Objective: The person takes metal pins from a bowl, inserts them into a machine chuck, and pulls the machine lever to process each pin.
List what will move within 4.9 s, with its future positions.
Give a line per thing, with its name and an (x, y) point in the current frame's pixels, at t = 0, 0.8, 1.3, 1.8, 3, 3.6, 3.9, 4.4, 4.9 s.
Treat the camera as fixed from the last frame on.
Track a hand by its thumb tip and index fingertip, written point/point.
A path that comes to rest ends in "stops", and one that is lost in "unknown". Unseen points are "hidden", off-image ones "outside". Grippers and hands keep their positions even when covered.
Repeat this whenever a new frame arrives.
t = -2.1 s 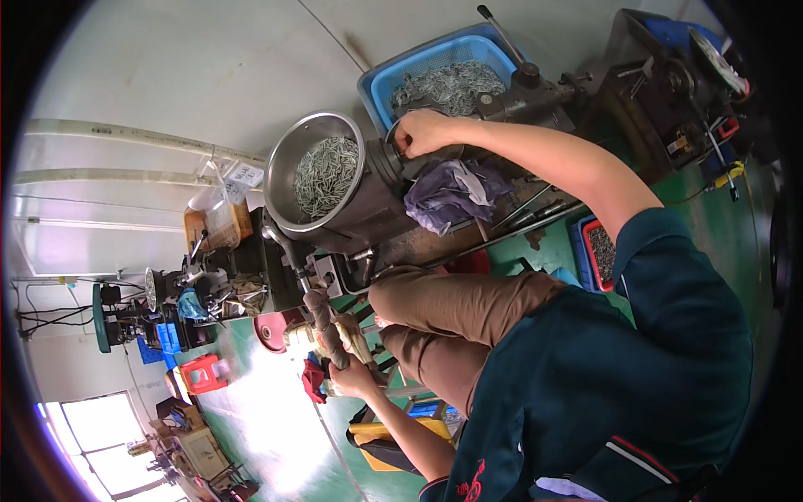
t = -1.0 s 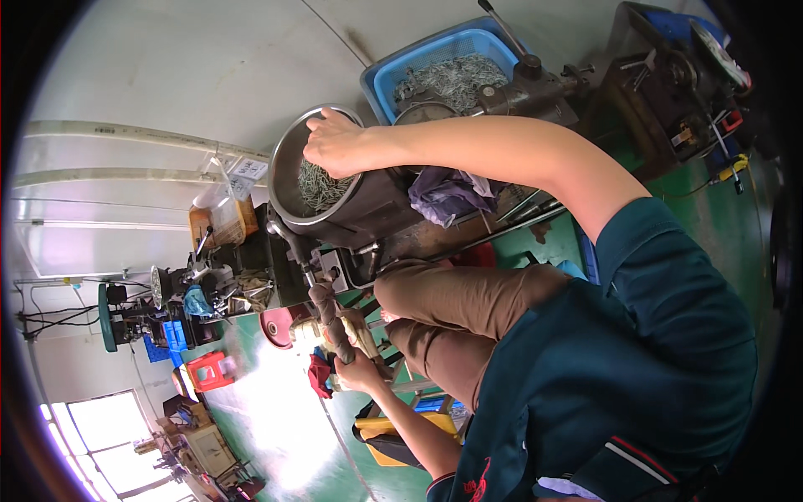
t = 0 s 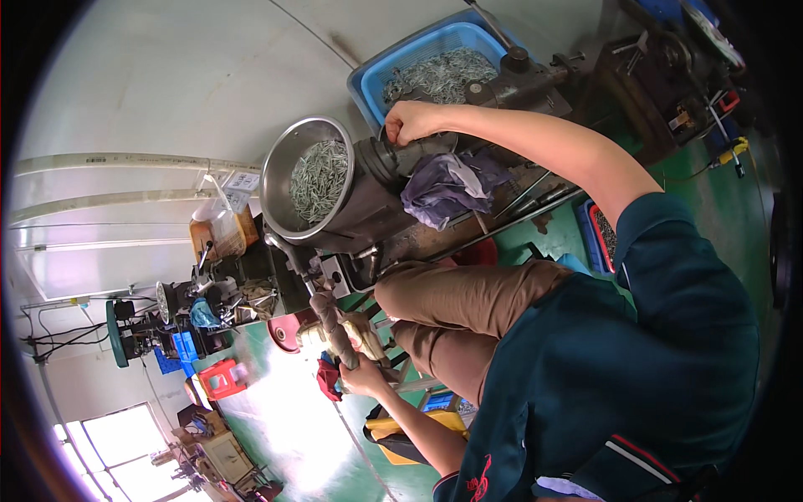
cloth-wrapped lever handle: (327, 315) (329, 315) (328, 313) (310, 319) (308, 322) (310, 319) (308, 319) (308, 323) (326, 314)
steel lever with black knob: (489, 21) (489, 21) (489, 21) (489, 21) (568, 59) (569, 62) (565, 47) (495, 21) (495, 21)
left hand: (357, 354)/(352, 363) (357, 353)/(353, 363) (356, 352)/(354, 362) (327, 357)/(325, 363) (327, 359)/(322, 363) (327, 356)/(319, 361) (327, 356)/(322, 361) (330, 361)/(326, 365) (356, 353)/(349, 361)
right hand: (402, 143)/(394, 140) (404, 150)/(396, 146) (403, 147)/(397, 141) (402, 153)/(396, 143) (585, 65)/(612, 73) (584, 68)/(611, 77) (582, 49)/(596, 42) (402, 145)/(399, 139) (408, 144)/(405, 139)

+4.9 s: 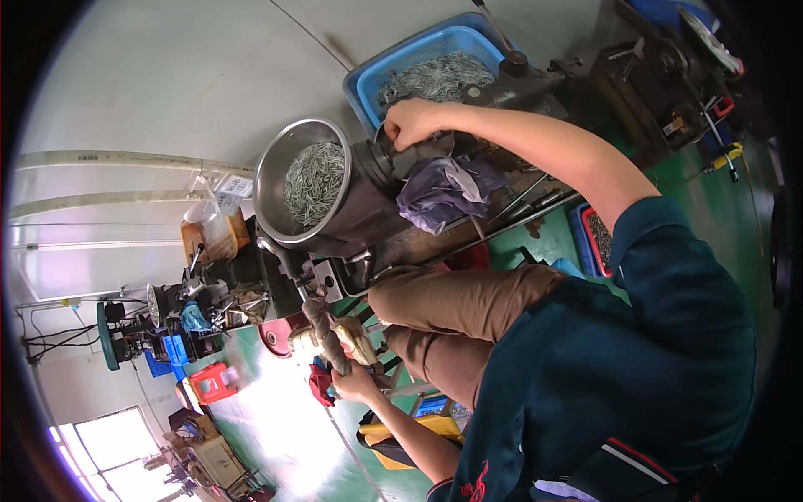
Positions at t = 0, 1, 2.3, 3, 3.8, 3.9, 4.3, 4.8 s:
cloth-wrapped lever handle: (319, 320) (318, 322) (317, 319) (317, 320) (300, 326) (300, 320) (299, 327) (301, 327)
steel lever with black knob: (494, 25) (494, 25) (494, 25) (494, 25) (499, 26) (529, 33) (560, 58) (563, 65)
left hand: (349, 359)/(342, 367) (348, 362)/(341, 369) (348, 359)/(341, 369) (346, 360)/(340, 369) (320, 366)/(314, 371) stops
right hand: (402, 148)/(399, 143) (334, 179)/(327, 173) (399, 152)/(390, 149) (394, 155)/(388, 145) (479, 20)/(492, 19) (518, 22)/(530, 23) (574, 60)/(594, 64) (575, 70)/(602, 76)

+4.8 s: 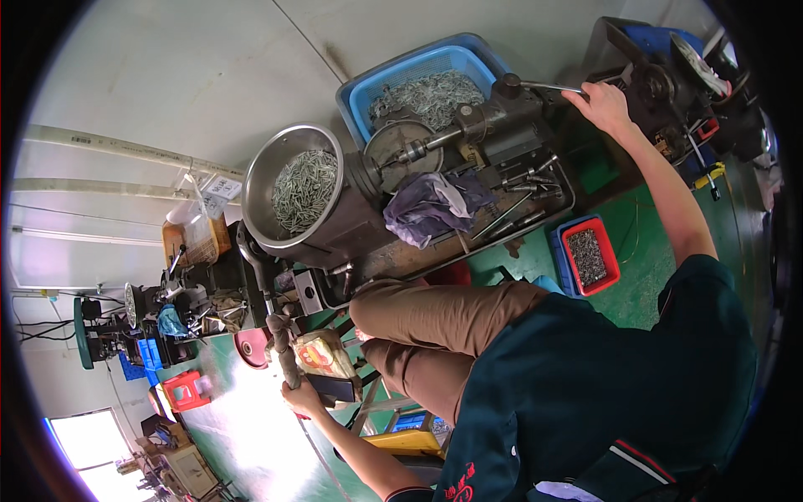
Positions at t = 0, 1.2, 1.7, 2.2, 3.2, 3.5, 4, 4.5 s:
cloth-wrapped lever handle: (280, 335) (281, 333) (281, 337) (294, 331) (302, 327) stops
steel lever with black knob: (556, 88) (558, 87) (494, 43) stops
left hand: (301, 376)/(290, 381) (300, 372)/(294, 377) (302, 377)/(294, 383) (317, 373)/(310, 380) (332, 370)/(328, 380) stops
right hand: (566, 93)/(592, 101) (569, 93)/(594, 103) (415, 104)/(416, 94) (394, 153)/(393, 150) (389, 164)/(386, 162) (387, 167)/(384, 163) (390, 166)/(389, 159) (392, 166)/(392, 158)

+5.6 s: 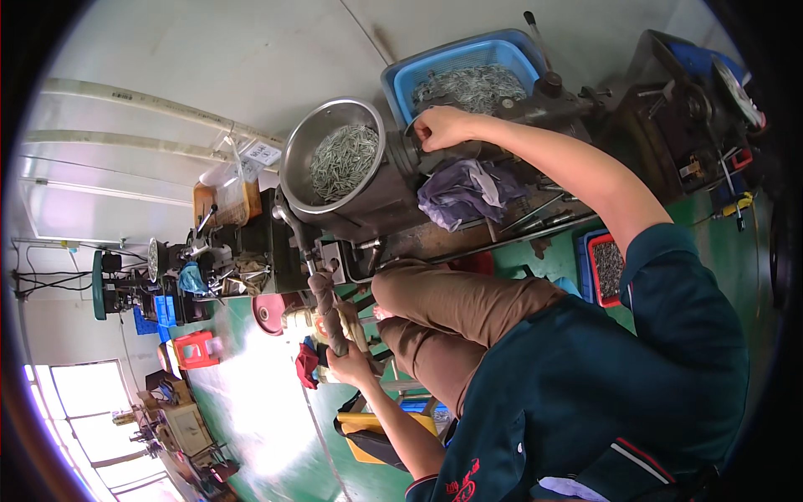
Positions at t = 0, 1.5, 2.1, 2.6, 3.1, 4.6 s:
steel lever with black knob: (538, 41) (538, 41) (572, 65) (590, 83) stops
right hand: (430, 148)/(431, 142) (431, 105)/(441, 105) (568, 50)/(581, 60) (610, 77)/(624, 90) stops

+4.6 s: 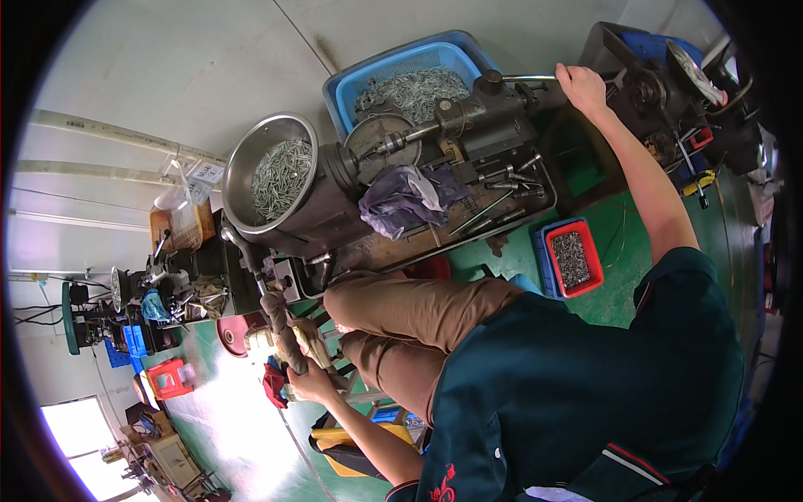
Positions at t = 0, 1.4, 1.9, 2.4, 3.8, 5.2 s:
right hand: (559, 65)/(568, 80) (554, 58)/(560, 70) (555, 59)/(560, 68) (554, 57)/(559, 66) (557, 59)/(563, 69) (562, 70)/(566, 66)

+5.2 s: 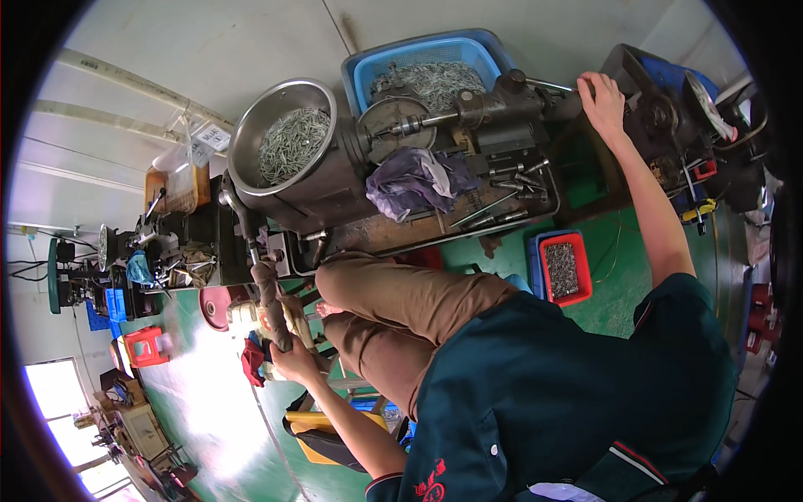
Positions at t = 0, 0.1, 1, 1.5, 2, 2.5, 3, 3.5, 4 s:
right hand: (583, 81)/(587, 78) (590, 71)/(592, 67) (407, 125)/(411, 115) (403, 128)/(408, 125) (399, 140)/(398, 138) (395, 137)/(397, 135) (384, 117)/(377, 113) (378, 133)/(369, 129) (383, 133)/(377, 129)

